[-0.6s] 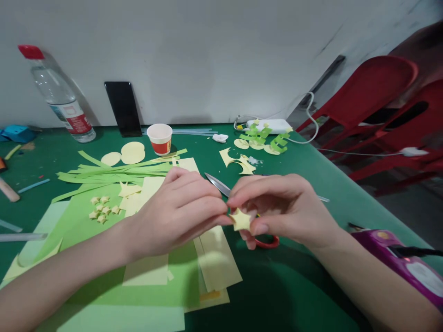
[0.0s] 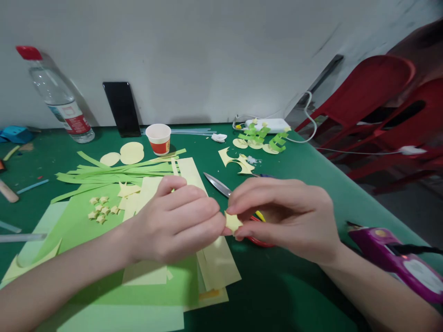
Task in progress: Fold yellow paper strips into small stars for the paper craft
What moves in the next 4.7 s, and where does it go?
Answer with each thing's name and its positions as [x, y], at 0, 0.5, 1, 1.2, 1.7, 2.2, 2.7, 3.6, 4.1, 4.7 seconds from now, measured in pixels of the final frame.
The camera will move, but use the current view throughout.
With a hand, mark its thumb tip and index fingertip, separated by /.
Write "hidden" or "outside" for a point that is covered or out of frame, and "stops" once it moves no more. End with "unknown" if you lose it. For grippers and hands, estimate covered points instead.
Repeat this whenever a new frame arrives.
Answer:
small yellow paper star: [233, 222] [231, 226] [226, 197] [227, 201] [232, 206] [239, 205] [237, 215] [235, 216] [235, 213] [237, 218]
left hand: [221, 221]/[213, 229] [221, 225]/[213, 228] [227, 212]/[221, 211] [224, 209]/[221, 213] [230, 213]/[230, 242] [218, 195]/[227, 195] [232, 218]/[233, 216] [230, 218]/[228, 228] [232, 215]/[235, 223] [235, 222]/[232, 229]
right hand: [228, 233]/[225, 222] [234, 225]/[234, 220] [231, 197]/[234, 201] [230, 202]/[231, 208] [244, 204]/[239, 203] [237, 214]/[241, 207] [231, 228]/[236, 216] [231, 228]/[235, 216] [230, 229]/[239, 211] [230, 235]/[238, 212]

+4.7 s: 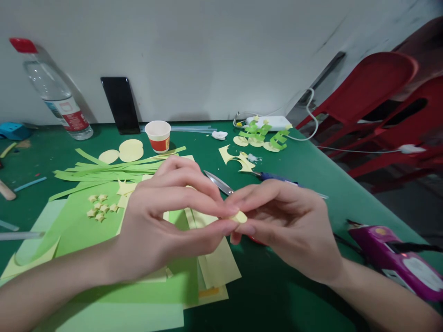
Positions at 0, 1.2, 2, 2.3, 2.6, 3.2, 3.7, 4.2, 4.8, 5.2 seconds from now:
left hand: [237, 222]/[235, 229] [216, 212]/[228, 221] [212, 209]/[226, 220] [216, 207]/[223, 220] [216, 211]/[229, 218] [215, 208]/[221, 224] [216, 206]/[227, 222] [225, 211]/[229, 214] [213, 205]/[224, 219] [207, 206]/[220, 217]
right hand: [232, 235]/[242, 212] [239, 225]/[238, 213] [233, 233]/[235, 213] [232, 229]/[233, 214] [230, 225]/[229, 215] [245, 217]/[234, 217] [242, 220]/[230, 221] [248, 212]/[231, 225] [243, 217]/[225, 231] [235, 220]/[233, 221]

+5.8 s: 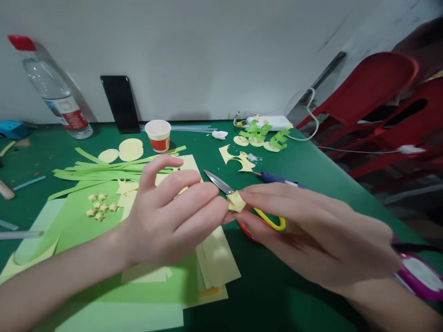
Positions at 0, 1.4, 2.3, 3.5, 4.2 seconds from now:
small yellow paper star: [236, 201] [236, 208] [235, 218] [237, 207] [229, 197]
left hand: [223, 208]/[215, 209] [234, 216]/[221, 206] [218, 215]/[220, 226] [226, 206]/[235, 211] [223, 198]/[226, 202]
right hand: [245, 210]/[234, 216] [242, 211]/[241, 221] [249, 222]/[254, 244] [234, 191]/[262, 222] [234, 202]/[229, 213]

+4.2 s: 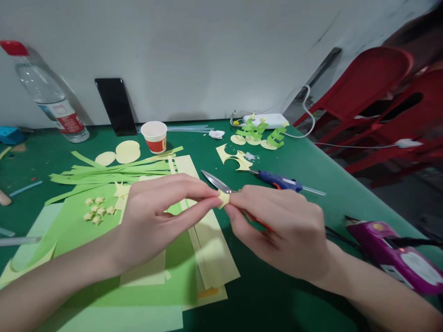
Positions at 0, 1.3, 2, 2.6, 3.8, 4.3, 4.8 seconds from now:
small yellow paper star: [223, 198] [224, 206] [229, 202] [227, 210] [231, 201] [231, 205] [233, 217]
left hand: [216, 200]/[219, 204] [216, 201]/[211, 226] [219, 200]/[221, 203] [215, 207]/[218, 213] [209, 197]/[217, 200] [214, 208]/[216, 206] unknown
right hand: [228, 203]/[223, 215] [223, 206]/[230, 228] [241, 202]/[236, 224] [235, 214]/[237, 239] [232, 204]/[218, 200] [228, 196]/[225, 223] [226, 201]/[232, 237]

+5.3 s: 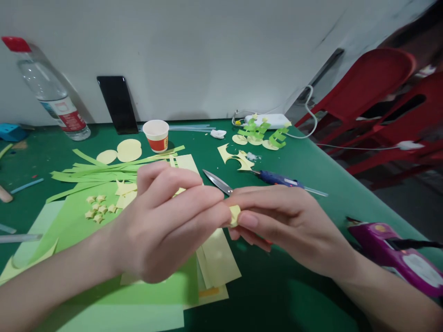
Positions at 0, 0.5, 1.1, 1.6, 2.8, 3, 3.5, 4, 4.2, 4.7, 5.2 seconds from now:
small yellow paper star: [234, 216] [239, 213] [232, 233] [196, 258] hidden hidden [115, 201] stops
narrow yellow paper strip: hidden hidden hidden [187, 226] [187, 226] [186, 220] [189, 203] [187, 208] [187, 217] [231, 225] [242, 253]
left hand: [206, 207]/[220, 218] [216, 207]/[214, 209] [215, 224]/[210, 240] [186, 259]/[185, 265] [112, 202]/[116, 197] [120, 207]/[123, 209] [123, 241]/[122, 228] [116, 233]/[122, 225] [146, 235]/[143, 220] [195, 200]/[212, 197] [205, 201]/[214, 207]
right hand: [228, 216]/[231, 241] [236, 209]/[230, 233] [221, 222]/[238, 250] [197, 271]/[195, 266] [191, 265]/[187, 268] [193, 246]/[193, 257] [200, 223]/[205, 229] [196, 224]/[198, 229] [186, 221]/[182, 231] [215, 215]/[239, 233] [217, 233]/[249, 245]

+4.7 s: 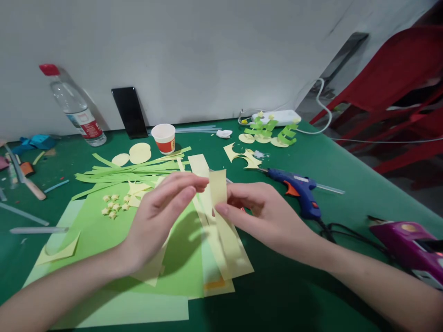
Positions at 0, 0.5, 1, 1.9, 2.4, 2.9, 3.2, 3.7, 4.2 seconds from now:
narrow yellow paper strip: [221, 207] [225, 226] [221, 233] [211, 211] [213, 224] [212, 223] [209, 211] [207, 208] [207, 213]
left hand: [195, 192]/[210, 190] [204, 192]/[211, 197] [209, 200]/[221, 203] [211, 219]/[217, 219] [210, 209]/[221, 212] [214, 215]/[226, 217] [213, 217]/[222, 219] [211, 211]/[218, 213] [213, 225]/[213, 222]
right hand: [215, 206]/[237, 222] [217, 222]/[246, 233] [218, 214]/[255, 231] [218, 216]/[224, 229] [227, 210]/[230, 224] [224, 212]/[227, 225] [223, 216]/[224, 224] stops

